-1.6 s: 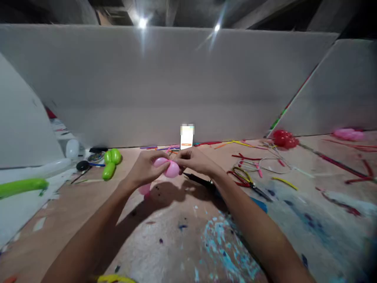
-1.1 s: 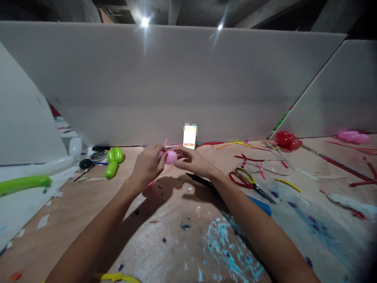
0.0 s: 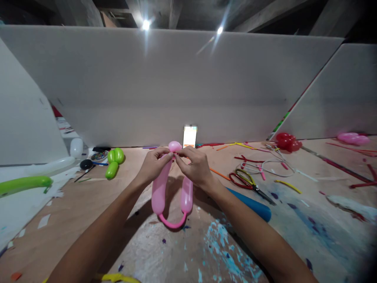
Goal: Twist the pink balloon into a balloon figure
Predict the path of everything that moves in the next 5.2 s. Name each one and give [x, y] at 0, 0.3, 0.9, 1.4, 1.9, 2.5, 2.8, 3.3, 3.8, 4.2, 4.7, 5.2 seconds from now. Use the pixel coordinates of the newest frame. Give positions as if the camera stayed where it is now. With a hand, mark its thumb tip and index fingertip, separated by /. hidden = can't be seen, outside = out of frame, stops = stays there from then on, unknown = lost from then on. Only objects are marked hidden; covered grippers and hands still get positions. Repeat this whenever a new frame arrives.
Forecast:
long pink twisting balloon: [160, 189] [156, 186] [137, 194] [165, 208] [174, 197] [152, 190] [149, 193] [142, 197] [157, 209] [173, 192] [152, 187] [146, 193]
left hand: [172, 154]/[177, 156] [171, 153]/[173, 150] [172, 162]/[180, 158] [172, 162]/[177, 162] [172, 159]/[173, 157] [172, 157]/[177, 158] [173, 159]/[174, 163] [174, 164]/[175, 162] [173, 162]/[175, 161] [169, 156]/[173, 153] [173, 157]/[178, 156] [175, 166]/[176, 163]
right hand: [178, 156]/[174, 156] [177, 154]/[174, 155] [175, 159]/[171, 158] [177, 160]/[178, 162] [174, 161]/[174, 152] [176, 160]/[170, 156] [177, 161]/[170, 159] [176, 158]/[174, 161] [178, 160]/[178, 163] [173, 162]/[173, 155] [176, 158]/[169, 153] [177, 161]/[171, 160]

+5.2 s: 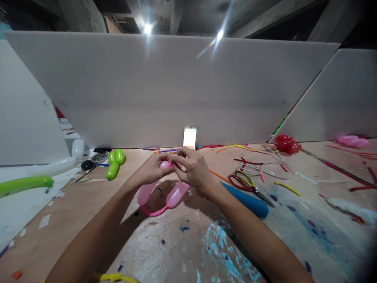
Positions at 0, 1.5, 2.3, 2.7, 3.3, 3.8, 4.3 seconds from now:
long pink twisting balloon: [146, 193] [177, 170] [159, 186] [177, 178] [172, 168] [162, 170] [156, 154]
left hand: [175, 167]/[175, 165] [173, 159]/[174, 158] [172, 153]/[176, 155] [170, 149]/[171, 148] [166, 149]/[174, 152] [162, 146]/[163, 154] [161, 145]/[163, 155]
right hand: [176, 162]/[171, 162] [177, 156]/[176, 162] [178, 157]/[174, 155] [175, 156]/[177, 145] [169, 163]/[168, 175] [164, 172]/[163, 183] [162, 170]/[164, 179]

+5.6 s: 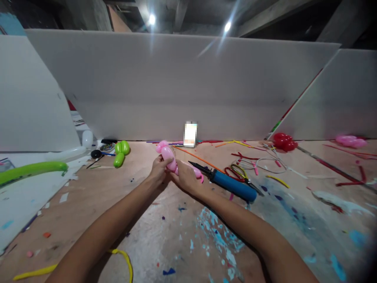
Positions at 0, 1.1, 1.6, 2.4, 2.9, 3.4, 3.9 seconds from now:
long pink twisting balloon: [170, 160] [171, 164] [172, 164] [171, 164] [170, 164] [169, 164] [170, 167]

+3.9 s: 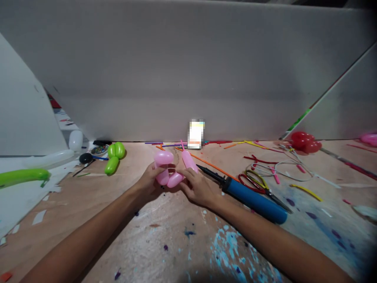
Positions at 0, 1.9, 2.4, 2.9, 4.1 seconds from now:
long pink twisting balloon: [173, 178] [171, 164] [187, 167] [185, 165] [188, 177]
right hand: [182, 184]/[177, 171] [179, 184]/[176, 171] [186, 163]/[187, 163] [183, 172]/[187, 166] unknown

